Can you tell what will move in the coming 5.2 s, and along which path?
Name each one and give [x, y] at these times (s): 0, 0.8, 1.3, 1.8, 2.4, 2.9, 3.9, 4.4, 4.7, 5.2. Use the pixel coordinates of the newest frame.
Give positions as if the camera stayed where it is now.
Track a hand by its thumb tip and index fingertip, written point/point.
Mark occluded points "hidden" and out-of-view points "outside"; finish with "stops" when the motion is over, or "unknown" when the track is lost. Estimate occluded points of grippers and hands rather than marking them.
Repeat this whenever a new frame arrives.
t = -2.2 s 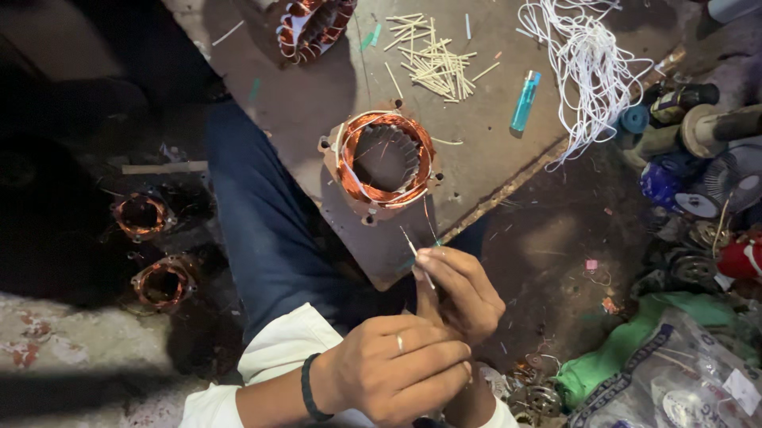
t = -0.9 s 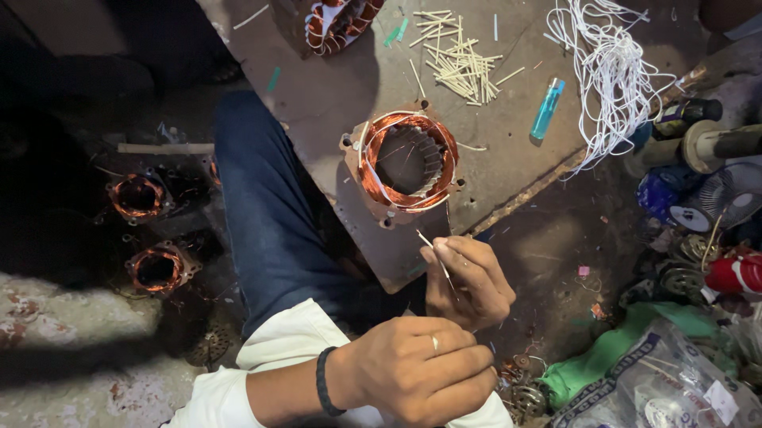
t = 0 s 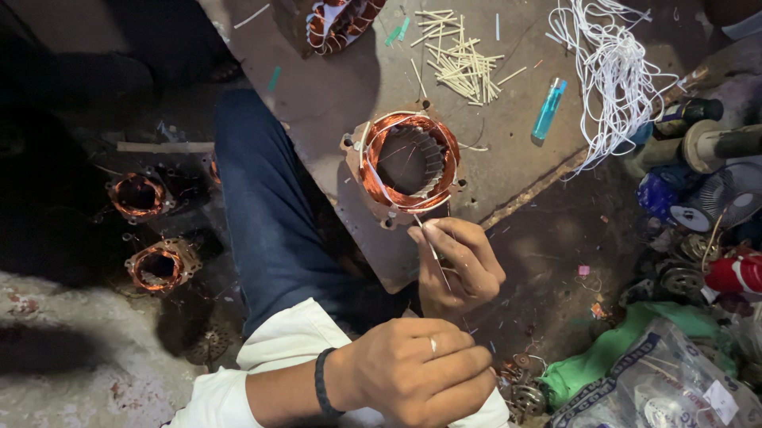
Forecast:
copper-wound motor stator: [408, 162] [408, 162] [408, 162] [408, 162] [409, 158] [423, 166] [427, 168] [438, 174] [447, 173] [425, 152]
cream insulating sleeve: [426, 235] [427, 232] [358, 181] stops
left hand: [470, 385]/[487, 373] [467, 381]/[481, 369] [418, 278]/[430, 260] [411, 259]/[433, 263] [384, 252]/[363, 214] [364, 234]/[325, 138] [404, 233]/[401, 130] [507, 134]/[501, 156] [551, 78]/[529, 113] [329, 178]/[346, 179]
right hand: [410, 228]/[430, 224] [415, 255]/[450, 244] [472, 250]/[467, 246] [450, 240]/[450, 233] [452, 206]/[472, 173] [433, 285]/[438, 265] [447, 244]/[513, 164] [495, 234]/[600, 114] [402, 232]/[495, 125] [495, 125]/[502, 117]

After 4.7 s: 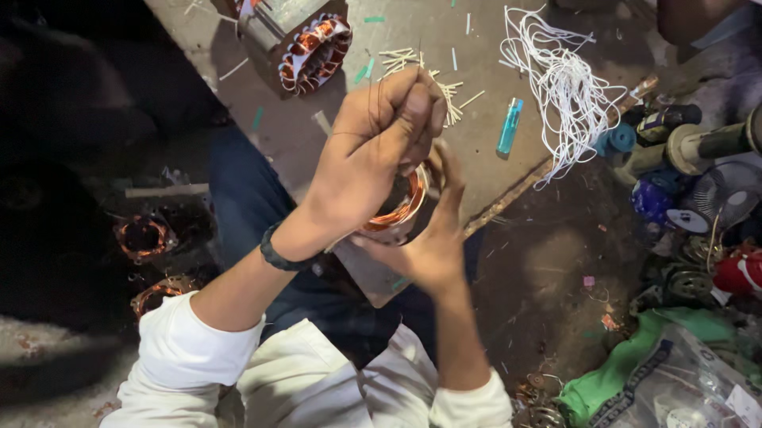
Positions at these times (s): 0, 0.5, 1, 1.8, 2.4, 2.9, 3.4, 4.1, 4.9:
copper-wound motor stator: [387, 193] [362, 176] stops
cream insulating sleeve: hidden hidden hidden [456, 238] [452, 281] [445, 280] [444, 282] [462, 285] [461, 282]
left hand: [429, 100]/[424, 131] [200, 189]/[230, 193] [368, 221]/[351, 197] [357, 274]/[355, 265] [394, 276]/[393, 270] [396, 277]/[397, 272] [401, 279]/[396, 250] [405, 281]/[398, 268] [401, 276]/[398, 265]
right hand: [348, 249]/[429, 147] [438, 148]/[442, 140] [375, 120]/[383, 121] [442, 242]/[444, 232] [447, 277]/[452, 271] [441, 272]/[444, 268] [436, 274]/[436, 276] [459, 280]/[464, 273] [458, 277]/[464, 271]

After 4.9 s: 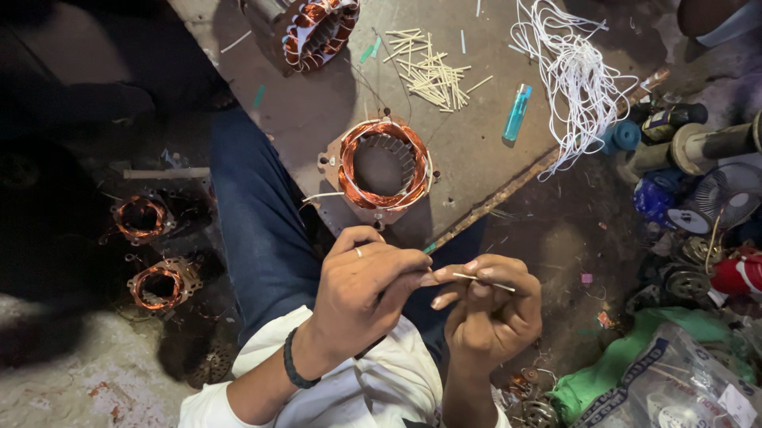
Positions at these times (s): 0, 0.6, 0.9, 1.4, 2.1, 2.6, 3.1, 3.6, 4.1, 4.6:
copper-wound motor stator: [383, 166] [383, 166] [383, 166] [383, 166] [389, 179] [392, 182] [383, 184] stops
cream insulating sleeve: [483, 282] [463, 280] [446, 292] [402, 229] [340, 224] stops
left hand: [424, 275]/[422, 263] [410, 273]/[401, 254] [429, 296]/[416, 253] [438, 416]/[437, 400] [367, 277]/[352, 250] [390, 297]/[400, 278] [381, 260]/[307, 182] [392, 232]/[326, 173] [385, 244]/[305, 173] [384, 298]/[385, 281]
right hand: [481, 278]/[488, 271] [462, 274]/[466, 271] [435, 271]/[436, 269] [417, 252]/[408, 217] [421, 217]/[437, 195] [468, 238]/[462, 227] [421, 253]/[434, 222] [432, 190]/[448, 170] [362, 265]/[371, 233] [414, 263]/[427, 271]

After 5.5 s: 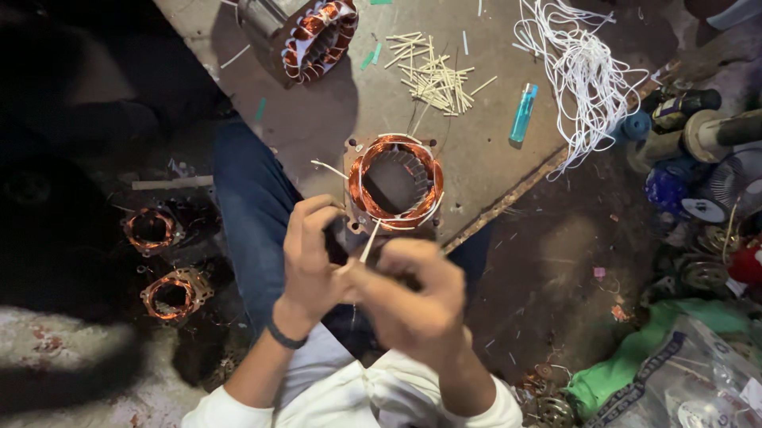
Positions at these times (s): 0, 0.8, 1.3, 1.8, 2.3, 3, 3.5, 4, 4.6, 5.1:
cream insulating sleeve: [370, 241] [403, 237] [427, 234] [424, 234] hidden hidden hidden hidden hidden hidden
left hand: [367, 240]/[332, 212] [423, 253]/[448, 229] [425, 252]/[433, 240] [427, 257]/[436, 235] [422, 254]/[443, 240] [419, 258]/[436, 242] [418, 258]/[432, 243] [417, 256]/[434, 243] [411, 262]/[433, 249] [413, 272]/[432, 240]
right hand: [347, 284]/[350, 262] [500, 255]/[485, 255] [480, 264]/[478, 244] [450, 253]/[454, 246] [440, 257]/[448, 253] [447, 248]/[454, 244] [449, 259]/[454, 255] [449, 257]/[456, 252] [452, 270]/[458, 266] [450, 282]/[474, 253]

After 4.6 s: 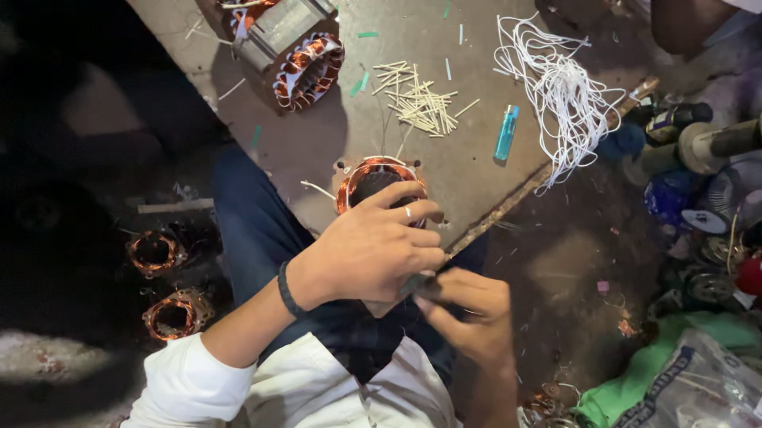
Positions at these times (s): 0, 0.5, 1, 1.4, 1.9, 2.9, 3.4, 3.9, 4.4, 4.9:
cream insulating sleeve: hidden hidden hidden hidden hidden [379, 241] [379, 241] [362, 238] [389, 226] [409, 218]
left hand: [402, 278]/[422, 265] [403, 287]/[421, 256] [405, 284]/[409, 266] [412, 280]/[417, 264] [408, 280]/[415, 266] [361, 285]/[351, 251] [345, 248]/[359, 203] [347, 240]/[361, 224] [396, 247]/[400, 222] [388, 238]/[390, 224]
right hand: [444, 285]/[449, 282] [439, 297]/[461, 267] [434, 275]/[442, 272] [441, 268]/[444, 267] [440, 285]/[442, 277] [435, 257]/[435, 220] [414, 279]/[419, 256] [432, 247]/[421, 233] [412, 240]/[411, 220] [450, 230]/[426, 198]

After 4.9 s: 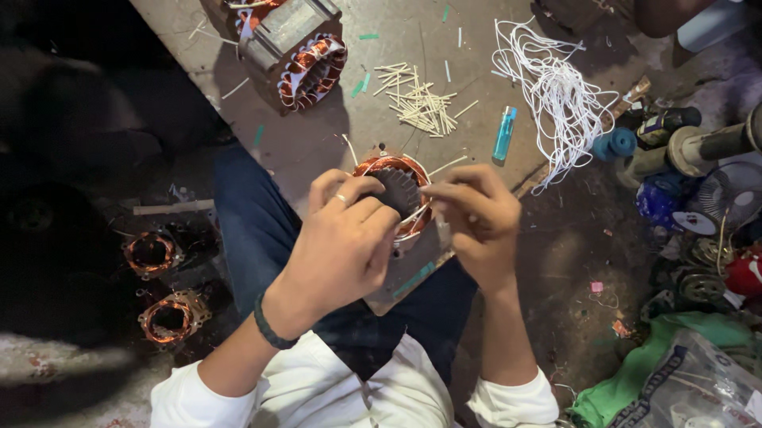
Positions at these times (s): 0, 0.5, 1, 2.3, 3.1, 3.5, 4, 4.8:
cream insulating sleeve: hidden hidden hidden hidden [468, 293] [462, 292] [460, 293] [436, 300]
left hand: [390, 236]/[392, 223] [392, 242]/[389, 230] [343, 277]/[366, 251] [390, 285]/[385, 281] [414, 296]/[413, 289] [413, 296]/[412, 291] [415, 295]/[413, 290] [404, 293]/[395, 281]
right hand: [450, 229]/[427, 197] [432, 208]/[429, 197] [465, 156]/[465, 141] [504, 187]/[493, 195] [461, 289]/[466, 283] [451, 289]/[455, 283] [455, 289]/[458, 285] [434, 292]/[437, 291]

